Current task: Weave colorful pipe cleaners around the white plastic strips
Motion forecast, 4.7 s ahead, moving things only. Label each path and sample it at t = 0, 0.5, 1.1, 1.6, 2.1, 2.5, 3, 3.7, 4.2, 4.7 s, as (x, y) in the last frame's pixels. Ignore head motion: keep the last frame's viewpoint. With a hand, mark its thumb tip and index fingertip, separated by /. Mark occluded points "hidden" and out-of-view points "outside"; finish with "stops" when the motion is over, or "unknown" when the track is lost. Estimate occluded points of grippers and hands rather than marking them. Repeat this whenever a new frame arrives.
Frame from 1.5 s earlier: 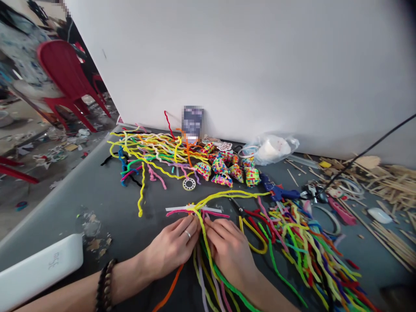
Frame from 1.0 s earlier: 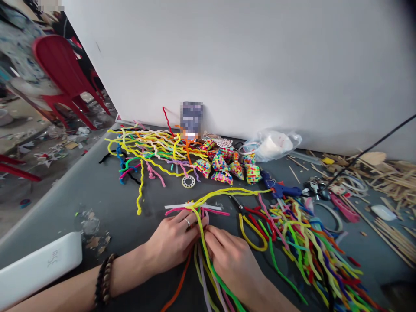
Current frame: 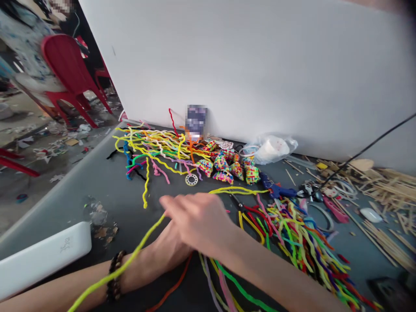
colorful pipe cleaner weave on white plastic strips: (203, 258) (200, 210) (196, 209) stops
left hand: (189, 225)/(200, 224) (201, 233)/(212, 220) (201, 235)/(206, 226) (201, 233)/(205, 226) (199, 225)/(201, 218) (193, 222)/(199, 218) (193, 225)/(200, 222) (192, 223)/(200, 221) (191, 224)/(198, 220) (191, 221)/(197, 220)
right hand: (175, 207)/(170, 205) (213, 199)/(206, 197) (205, 210)/(200, 211) (207, 213)/(198, 217) (204, 214)/(195, 218) (201, 215)/(195, 225) (199, 211)/(193, 217) (199, 214)/(194, 221) (204, 214)/(199, 208) (204, 211)/(194, 211)

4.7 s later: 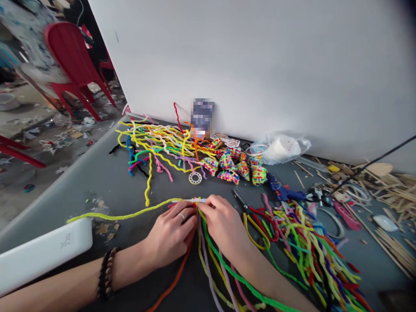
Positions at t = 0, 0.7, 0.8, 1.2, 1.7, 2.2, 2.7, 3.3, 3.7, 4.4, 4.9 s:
left hand: (193, 221)/(200, 220) (189, 213)/(195, 216) (186, 206)/(191, 208) (178, 200)/(181, 201) (173, 210)/(180, 209) (181, 228)/(192, 224) (193, 221)/(203, 212) (192, 222)/(202, 213) (190, 222)/(201, 215) (192, 227)/(200, 223) (188, 222)/(200, 218)
right hand: (207, 211)/(197, 211) (201, 215)/(194, 216) (196, 215)/(194, 218) (196, 214)/(194, 217) (198, 218)/(194, 216) (205, 228)/(193, 220) (208, 226)/(203, 231) (212, 223)/(209, 220) (221, 231)/(212, 222) (205, 234)/(199, 223) (222, 271)/(200, 232)

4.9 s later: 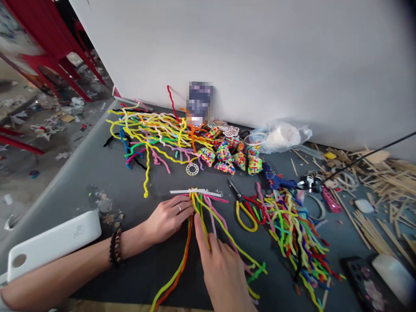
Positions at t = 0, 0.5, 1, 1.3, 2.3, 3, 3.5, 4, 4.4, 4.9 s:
left hand: (185, 212)/(197, 209) (189, 216)/(197, 210) (190, 216)/(200, 207) (190, 216)/(201, 207) (191, 217)/(200, 209) (185, 214)/(204, 206) (184, 214)/(204, 205) (188, 215)/(199, 211) (188, 217)/(202, 211) (192, 220)/(204, 213)
right hand: (215, 250)/(196, 220) (214, 258)/(202, 237) unknown

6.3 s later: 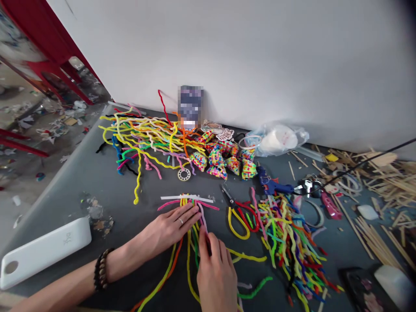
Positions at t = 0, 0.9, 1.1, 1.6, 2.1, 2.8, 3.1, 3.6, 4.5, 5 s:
left hand: (182, 224)/(201, 215) (188, 236)/(203, 216) (191, 234)/(201, 214) (182, 231)/(198, 214) (183, 230)/(198, 212) (187, 229)/(197, 211) stops
right hand: (211, 253)/(202, 229) (217, 262)/(199, 251) (215, 237)/(203, 233) (200, 238)/(194, 229) (203, 222)/(198, 217) (198, 215)/(195, 212) (198, 212)/(195, 211) (202, 218)/(199, 218) (197, 228)/(196, 220) (200, 219)/(200, 216)

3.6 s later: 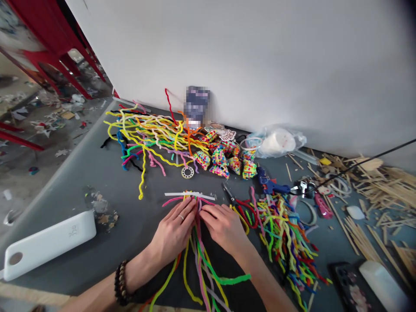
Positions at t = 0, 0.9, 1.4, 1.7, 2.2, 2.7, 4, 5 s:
right hand: (205, 215)/(202, 215) (201, 224)/(199, 217) (204, 215)/(203, 212) (204, 206)/(201, 208) (203, 195)/(200, 197) (205, 199)/(200, 201) (201, 198)/(201, 201) (206, 236)/(200, 239)

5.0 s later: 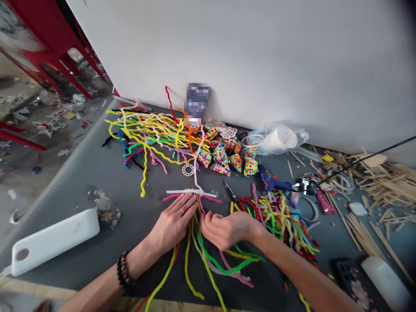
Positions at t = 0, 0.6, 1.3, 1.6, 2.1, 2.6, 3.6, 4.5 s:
right hand: (208, 232)/(202, 236) (206, 194)/(205, 195) (204, 191)/(202, 192) (200, 172)/(203, 180) (198, 194)/(199, 193) (198, 193)/(201, 194) (199, 211)/(196, 213) (201, 226)/(202, 228)

